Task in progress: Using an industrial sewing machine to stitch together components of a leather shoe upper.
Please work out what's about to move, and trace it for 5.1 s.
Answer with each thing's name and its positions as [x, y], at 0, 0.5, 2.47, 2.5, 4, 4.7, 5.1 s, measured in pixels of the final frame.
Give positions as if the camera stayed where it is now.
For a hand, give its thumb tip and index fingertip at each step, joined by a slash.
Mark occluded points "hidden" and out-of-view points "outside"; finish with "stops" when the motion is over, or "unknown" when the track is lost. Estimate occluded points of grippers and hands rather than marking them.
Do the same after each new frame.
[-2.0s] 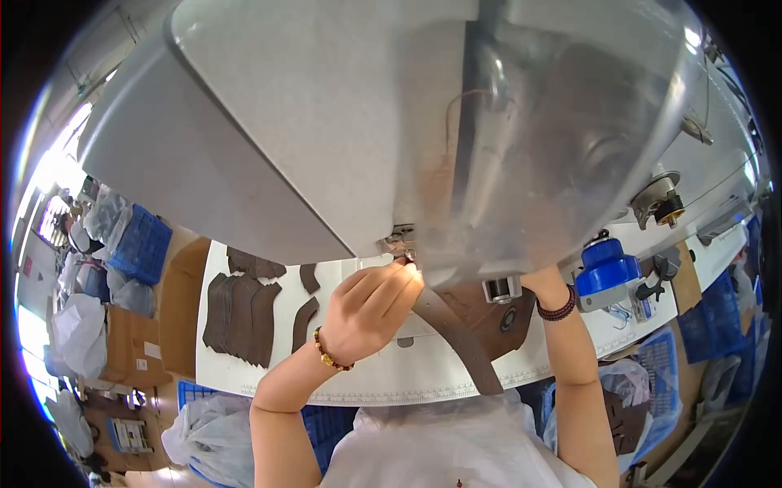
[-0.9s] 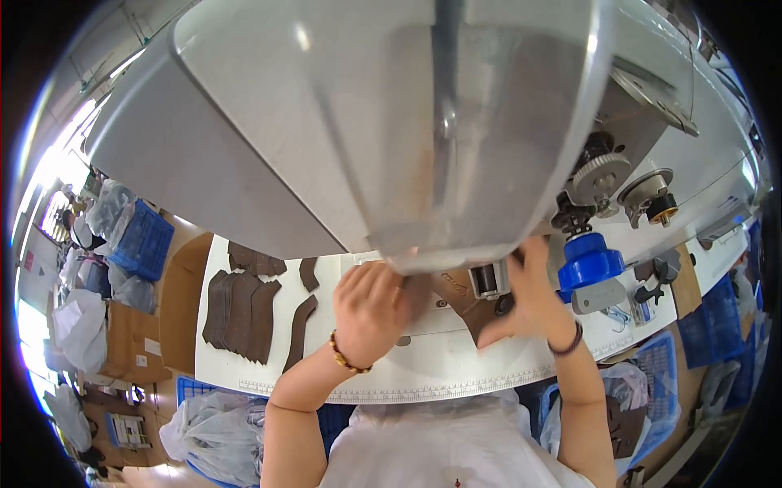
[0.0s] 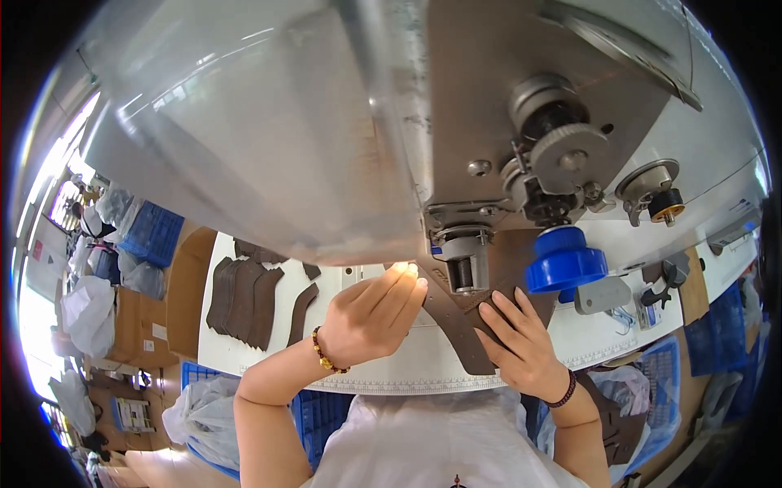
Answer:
brown leather shoe upper: [501, 299] [505, 292] [480, 314] [480, 313] [478, 312] [484, 301] [485, 298]
curved brown leather strip: [452, 320] [456, 316] [406, 328] [405, 327] [395, 323] [390, 299] [396, 297]
left hand: [401, 294]/[419, 280] [408, 294]/[421, 281] [398, 307]/[411, 292] [398, 306]/[411, 292] [390, 305]/[402, 286] [383, 285]/[400, 263] [380, 287]/[401, 267]
right hand: [489, 351]/[482, 332] [502, 347]/[486, 327] [433, 385]/[428, 362] [431, 386]/[427, 362] [427, 370]/[412, 350] [424, 346]/[416, 319] [440, 336]/[421, 314]

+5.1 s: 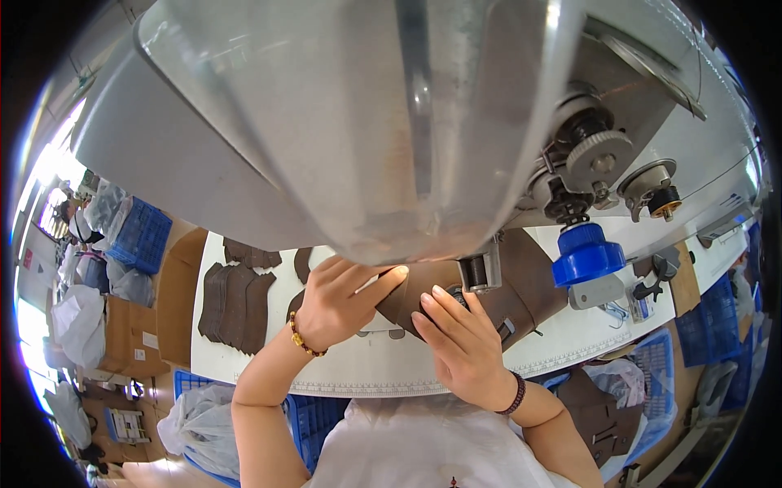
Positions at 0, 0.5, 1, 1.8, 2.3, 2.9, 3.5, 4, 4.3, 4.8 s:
brown leather shoe upper: [483, 296] [491, 299] [503, 286] [506, 275] [507, 274] [467, 282] [461, 277] [452, 270] [541, 241] [541, 240]
curved brown leather strip: [393, 299] [400, 302] [405, 294] [411, 279] [411, 281] [398, 259] [393, 252] hidden hidden hidden
left hand: [377, 289]/[399, 269] [384, 295]/[402, 277] [380, 293]/[396, 275] [382, 296]/[399, 283] [389, 295]/[399, 286] [393, 292]/[399, 289] [395, 284]/[402, 280] [387, 278]/[396, 271] [382, 276]/[390, 269] [381, 260]/[387, 254]
right hand: [439, 336]/[420, 315] [438, 339]/[422, 318] [439, 316]/[422, 297] [448, 310]/[430, 289] [447, 305]/[431, 289] [478, 345]/[451, 306] [489, 321]/[459, 295] [486, 306]/[465, 290] [485, 286]/[473, 261] [480, 275]/[465, 250]

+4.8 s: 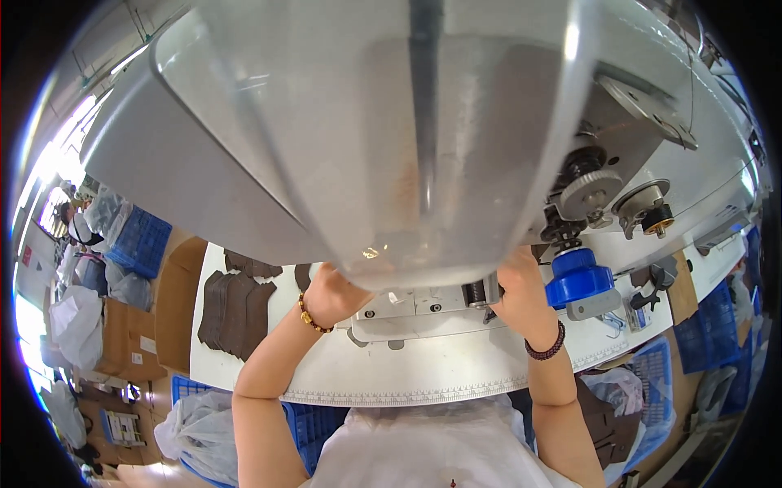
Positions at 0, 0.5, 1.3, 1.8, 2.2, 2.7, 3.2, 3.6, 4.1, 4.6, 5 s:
brown leather shoe upper: [539, 253] [509, 281] [453, 329] [199, 458] [243, 459] stops
brown leather shoe upper with zipper: [605, 425] [605, 425] [605, 425] [605, 425] [605, 425] [581, 431] [583, 429] [597, 416] [491, 354] [421, 388] [438, 379]
left hand: [380, 272]/[387, 267] [380, 277]/[383, 270] [356, 396]/[357, 369] [170, 435]/[159, 429] [214, 389]/[205, 383] [329, 412]/[329, 411] [343, 420]/[348, 401] [485, 458]/[466, 421] [382, 416]/[365, 396] [381, 362]/[419, 339] [427, 368]/[426, 355]
right hand: [478, 288]/[464, 263] [474, 295]/[460, 271] outside/[495, 475] [486, 436]/[474, 424] [570, 353]/[570, 342] [617, 417]/[624, 419] [606, 421]/[616, 424] [541, 411]/[558, 413] [404, 465]/[421, 407] [457, 400]/[484, 351] [465, 349]/[473, 331]

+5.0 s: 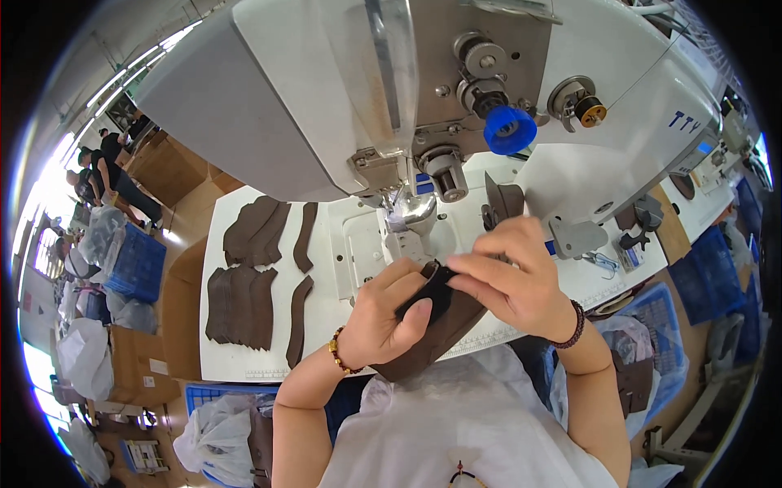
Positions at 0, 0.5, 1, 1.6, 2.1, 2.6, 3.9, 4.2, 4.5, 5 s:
brown leather shoe upper with zipper: [440, 317] [437, 324] [430, 307] [424, 317] [408, 266] [575, 261] [398, 274] [431, 264] stops
curved brown leather strip: [304, 237] [304, 237] [304, 237] [304, 237] [304, 237] [304, 237] [309, 288] [370, 316] [381, 306] [378, 303]
left hand: [428, 305]/[425, 296] [424, 266]/[420, 277] [420, 283]/[399, 278] [424, 292]/[406, 293] [315, 210]/[311, 207] [371, 242]/[360, 249] [300, 232]/[303, 221] [371, 272]/[388, 261] [396, 265]/[406, 249] [395, 261]/[406, 244]
right hand: [461, 281]/[463, 255] [455, 287]/[451, 274] [444, 367]/[445, 333] [439, 321]/[440, 271] [461, 216]/[471, 209] [608, 228]/[580, 237] [454, 217]/[464, 213] [457, 228]/[458, 205] [453, 233]/[448, 211] [453, 236]/[450, 217]

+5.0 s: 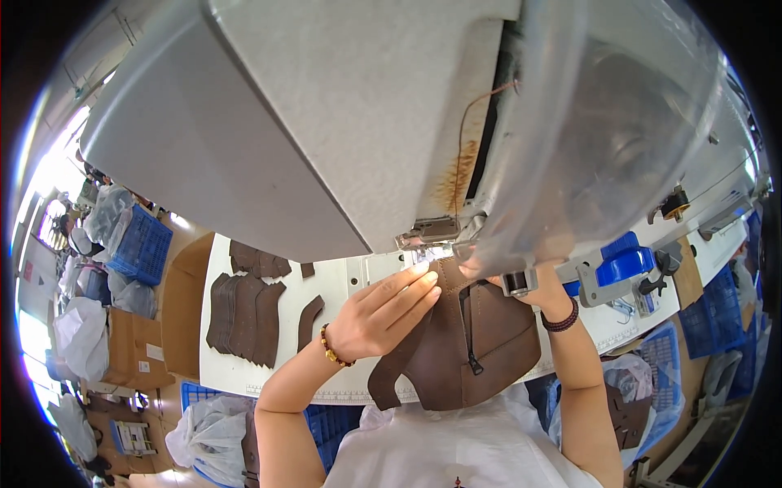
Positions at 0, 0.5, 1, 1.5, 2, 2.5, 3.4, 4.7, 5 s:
brown leather shoe upper with zipper: [470, 338] [473, 340] [471, 340] [476, 339] [475, 340] [480, 331] [466, 324] [467, 303] [463, 287]
curved brown leather strip: [396, 348] [405, 344] [394, 342] [401, 341] [402, 343] [404, 336] [403, 342] [411, 314] [406, 315]
left hand: [418, 302]/[432, 287] [415, 297]/[431, 283] [408, 287]/[424, 273] [410, 290]/[427, 273] [416, 293]/[428, 275] [417, 292]/[431, 268] [407, 309]/[417, 304] [409, 292]/[420, 268] [410, 306]/[415, 288]
right hand: [481, 277]/[479, 257] [488, 266]/[489, 246] [486, 259]/[478, 250] [496, 256]/[483, 246] [483, 252]/[474, 237] [500, 265]/[495, 243] [487, 369]/[460, 349] [499, 316]/[470, 299] [472, 340]/[458, 320]

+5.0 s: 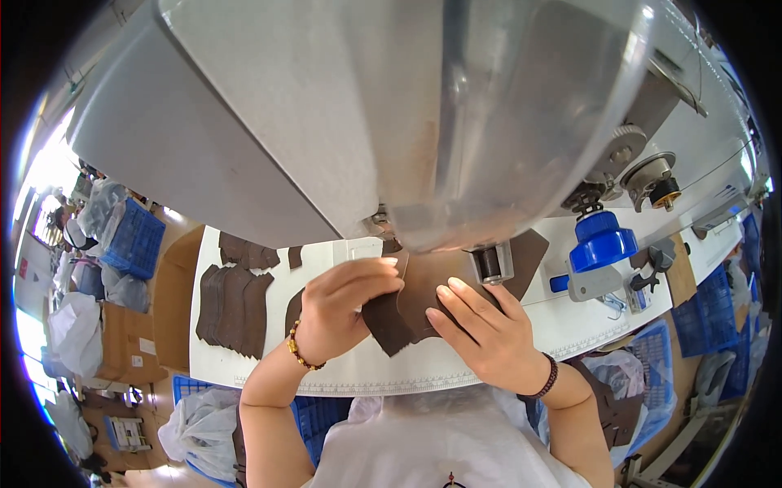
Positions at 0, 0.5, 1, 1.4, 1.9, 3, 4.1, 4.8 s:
brown leather shoe upper with zipper: [446, 278] [443, 281] [443, 274] [437, 280] [438, 268] [430, 259] [432, 255] [440, 249]
curved brown leather strip: [385, 305] [398, 305] [403, 308] [411, 304] [417, 290] [399, 267] [394, 247] [396, 241]
left hand: [392, 296]/[397, 278] [389, 304]/[397, 297] [389, 306]/[400, 296] [392, 286]/[407, 276] [397, 290]/[412, 273] [406, 306]/[421, 299] [402, 277]/[415, 269] [390, 277]/[400, 264]
right hand: [455, 332]/[441, 311] [455, 329]/[444, 313] [454, 331]/[438, 309] [472, 306]/[441, 286] [462, 286]/[439, 274] [459, 291]/[440, 273] [462, 275]/[440, 261] [458, 270]/[440, 256]

